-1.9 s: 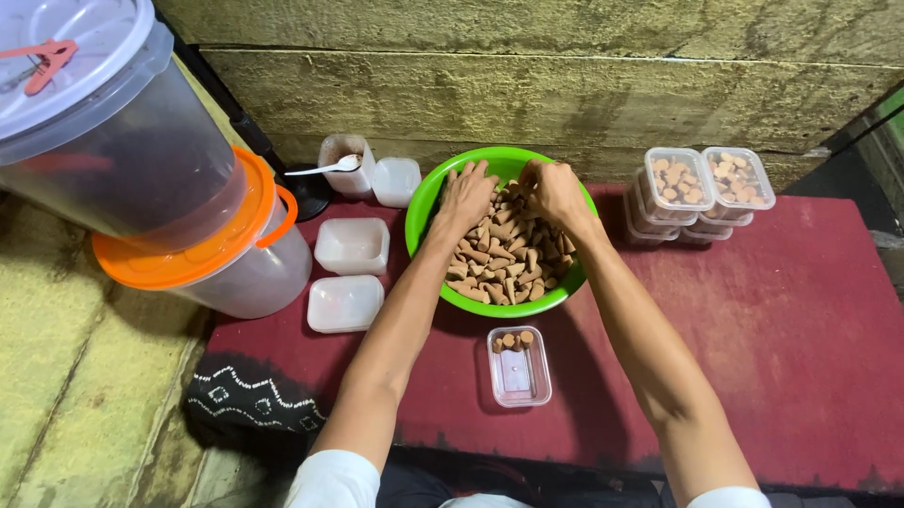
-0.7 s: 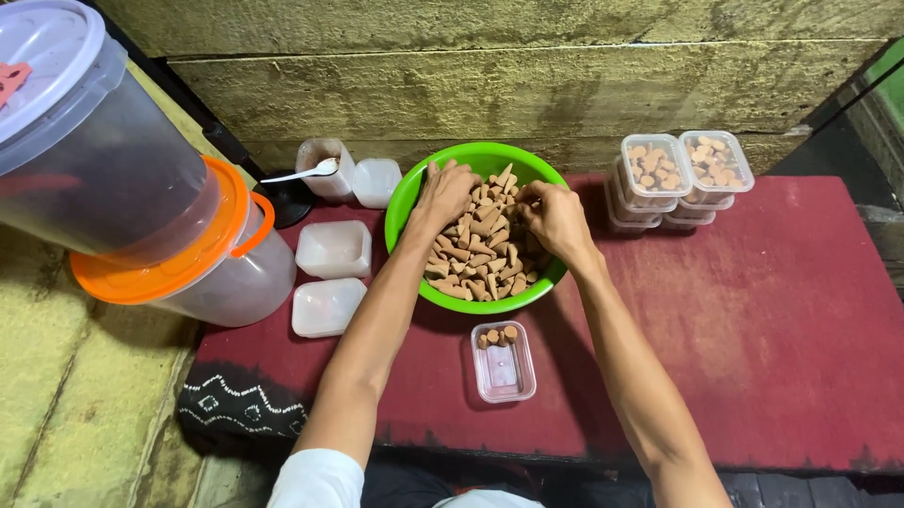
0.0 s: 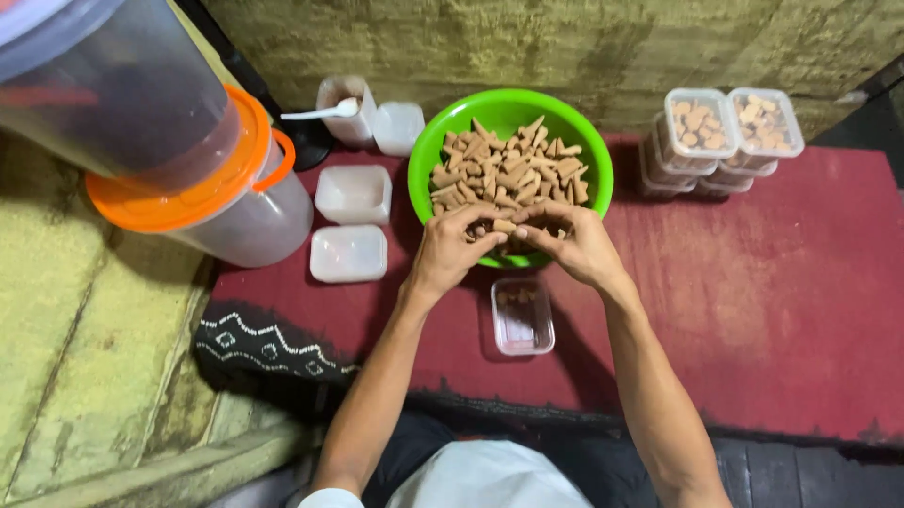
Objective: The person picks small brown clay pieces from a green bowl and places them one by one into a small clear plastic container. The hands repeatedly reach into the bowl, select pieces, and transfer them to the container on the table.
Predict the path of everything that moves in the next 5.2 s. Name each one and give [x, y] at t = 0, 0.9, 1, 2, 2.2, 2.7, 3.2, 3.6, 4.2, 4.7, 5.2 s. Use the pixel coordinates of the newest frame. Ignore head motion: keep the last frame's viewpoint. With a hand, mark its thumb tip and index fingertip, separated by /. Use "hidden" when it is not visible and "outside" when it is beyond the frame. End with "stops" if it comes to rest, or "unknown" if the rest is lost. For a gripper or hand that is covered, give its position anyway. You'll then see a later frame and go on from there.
small brown clay cone: [504, 226] [528, 341] [531, 337] [534, 306] [536, 306] hidden hidden hidden hidden hidden [536, 303]
left hand: [504, 236]/[503, 212] [518, 348]/[517, 335] [521, 343]/[522, 331] [534, 309]/[536, 308] [536, 311]/[538, 312] [538, 307]/[533, 309] [539, 304]/[531, 308] [538, 305]/[532, 307] [539, 306]/[533, 309] [539, 307]/[534, 308] [525, 299]/[519, 296]
right hand: [517, 231]/[513, 214] [536, 350]/[536, 336] [539, 346]/[539, 333] [554, 313]/[554, 304] [551, 313]/[550, 305] [550, 313]/[549, 307] [547, 314]/[549, 310] [548, 316]/[548, 310] [547, 317]/[546, 310] [549, 315]/[547, 305] [557, 309]/[556, 297]

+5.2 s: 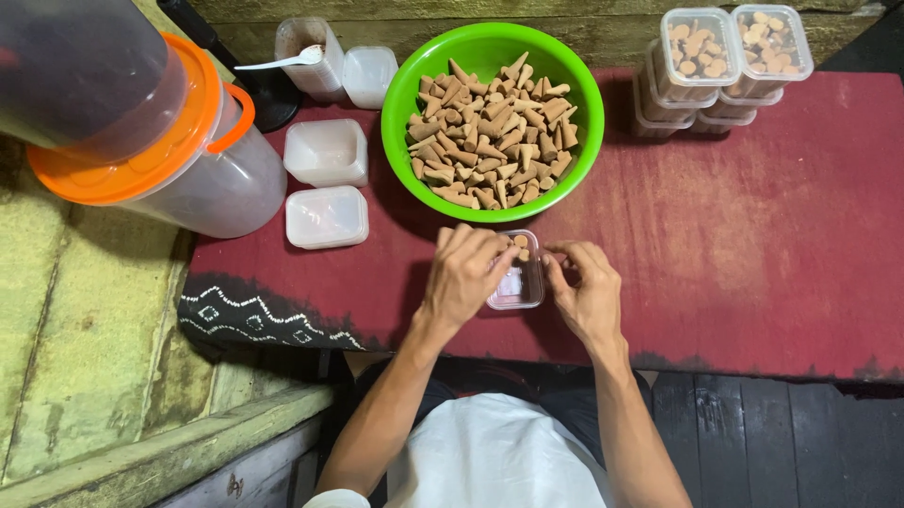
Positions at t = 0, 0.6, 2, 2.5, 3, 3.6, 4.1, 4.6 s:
small brown clay cone: hidden hidden [522, 238] [518, 262] [516, 262] [542, 194] [543, 184] [552, 169]
left hand: [512, 251]/[506, 249] [481, 181]/[482, 165] [518, 252]/[516, 230] [511, 275]/[510, 261] [504, 267]/[503, 252] [485, 235]/[485, 226] [474, 215]/[475, 208] [516, 268]/[519, 263]
right hand: [547, 260]/[546, 247] [522, 162]/[521, 149] [526, 245]/[529, 220] [530, 263]/[532, 250] [531, 274]/[532, 263] [559, 206]/[563, 195] [561, 193]/[560, 183] [571, 166]/[569, 155]

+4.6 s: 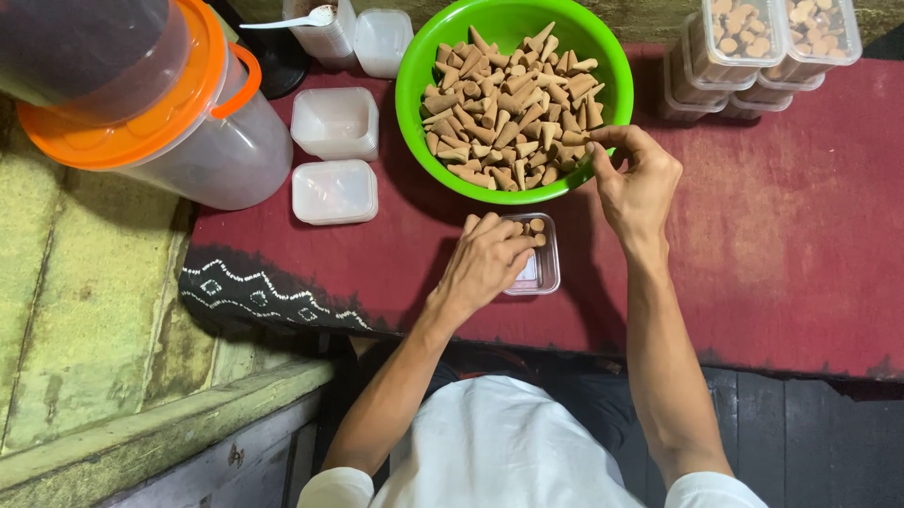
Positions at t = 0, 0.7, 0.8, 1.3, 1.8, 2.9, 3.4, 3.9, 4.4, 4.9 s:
small brown clay cone: [573, 150] [575, 161] [573, 166] [571, 209] [562, 220] hidden hidden hidden hidden hidden
right hand: [593, 148]/[592, 135] [594, 170]/[596, 160] [594, 177]/[595, 167] [591, 217]/[591, 206] [582, 226]/[582, 220] [552, 257]/[545, 243] [550, 251]/[547, 241] [558, 263]/[550, 244] [557, 267]/[547, 243] [549, 252]/[548, 240]

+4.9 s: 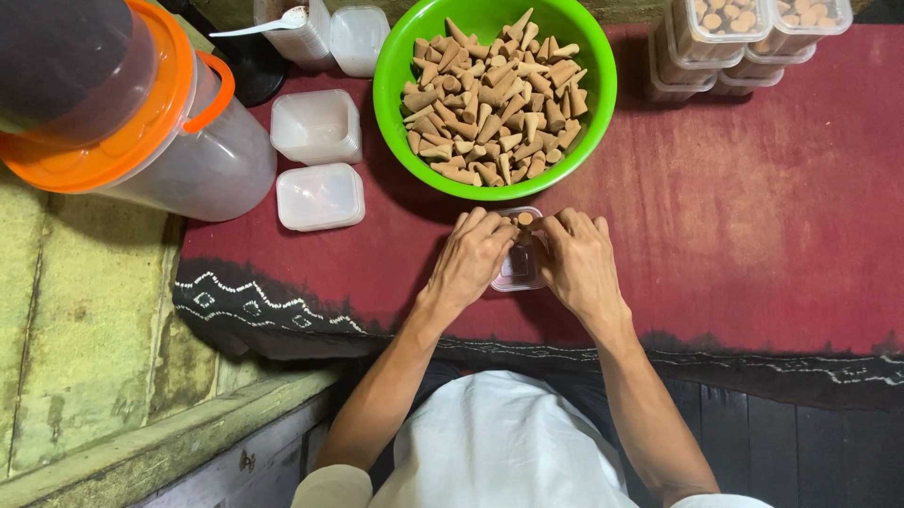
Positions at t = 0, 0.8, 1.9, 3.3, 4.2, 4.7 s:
small brown clay cone: hidden hidden hidden hidden [469, 141] [506, 209]
left hand: [510, 242]/[513, 237] [492, 159]/[491, 146] [469, 131]/[476, 117] [470, 152]/[462, 137] [467, 149]/[465, 134] [501, 225]/[500, 204]
right hand: [540, 243]/[538, 232] [532, 153]/[525, 148] [538, 126]/[527, 103] [510, 140]/[499, 125] [492, 148]/[486, 140] [521, 201]/[522, 194]

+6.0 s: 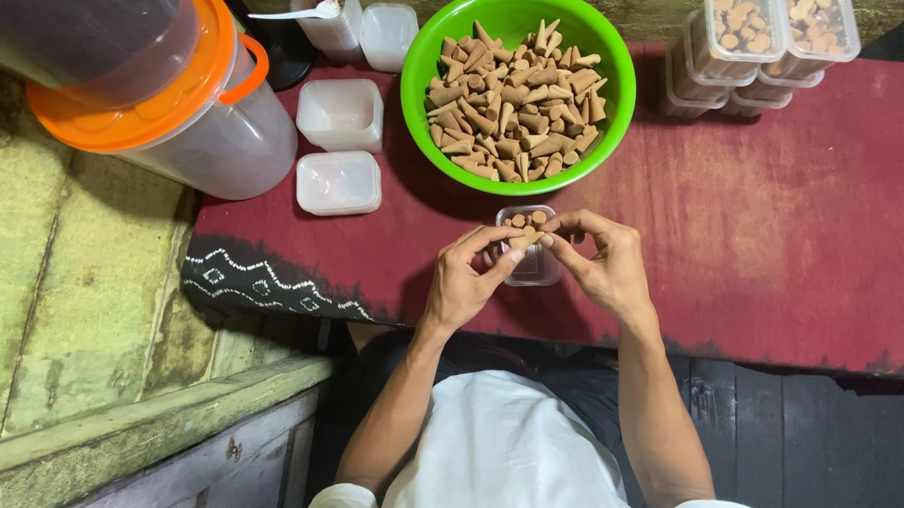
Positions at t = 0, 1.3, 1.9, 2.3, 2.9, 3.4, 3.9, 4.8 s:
left hand: [520, 255]/[522, 234] [492, 242]/[497, 229] [493, 242]/[498, 232] [492, 242]/[497, 231] [493, 242]/[498, 232] [498, 242]/[503, 231] [512, 182]/[517, 174] [516, 153]/[523, 148]
right hand: [543, 238]/[544, 231] [528, 241]/[526, 233] [526, 239]/[526, 235] [523, 238]/[523, 235] [524, 239]/[523, 233] [529, 242]/[528, 233] [594, 163]/[593, 156] [567, 159]/[585, 155]

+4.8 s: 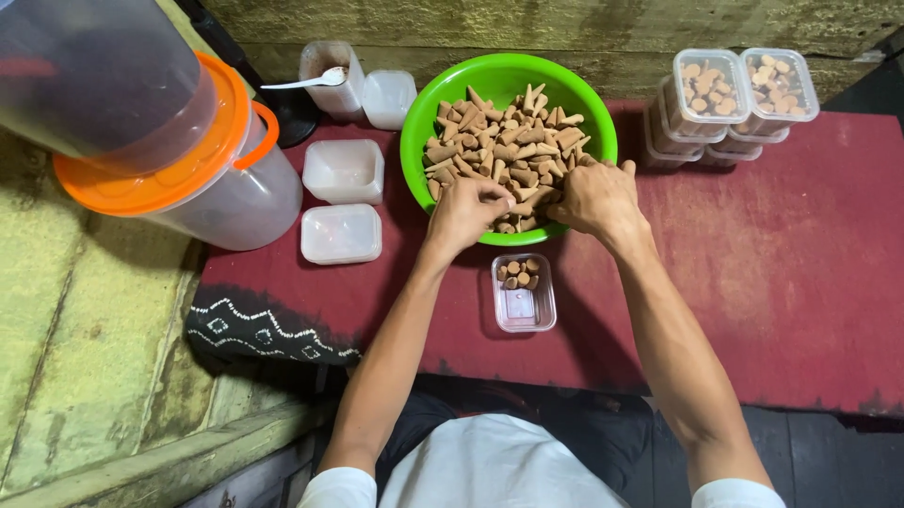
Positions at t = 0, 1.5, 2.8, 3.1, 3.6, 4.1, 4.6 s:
left hand: [508, 207]/[515, 202] [511, 284]/[510, 268] [491, 281]/[494, 269] [490, 280]/[494, 269] [489, 275]/[493, 265] [473, 194]/[475, 189] [472, 190]/[474, 186]
right hand: [557, 209]/[573, 204] [525, 278]/[518, 261] [510, 299]/[519, 288] [507, 294]/[519, 288] [519, 285]/[526, 278] [534, 217]/[532, 209] [502, 226]/[502, 220]

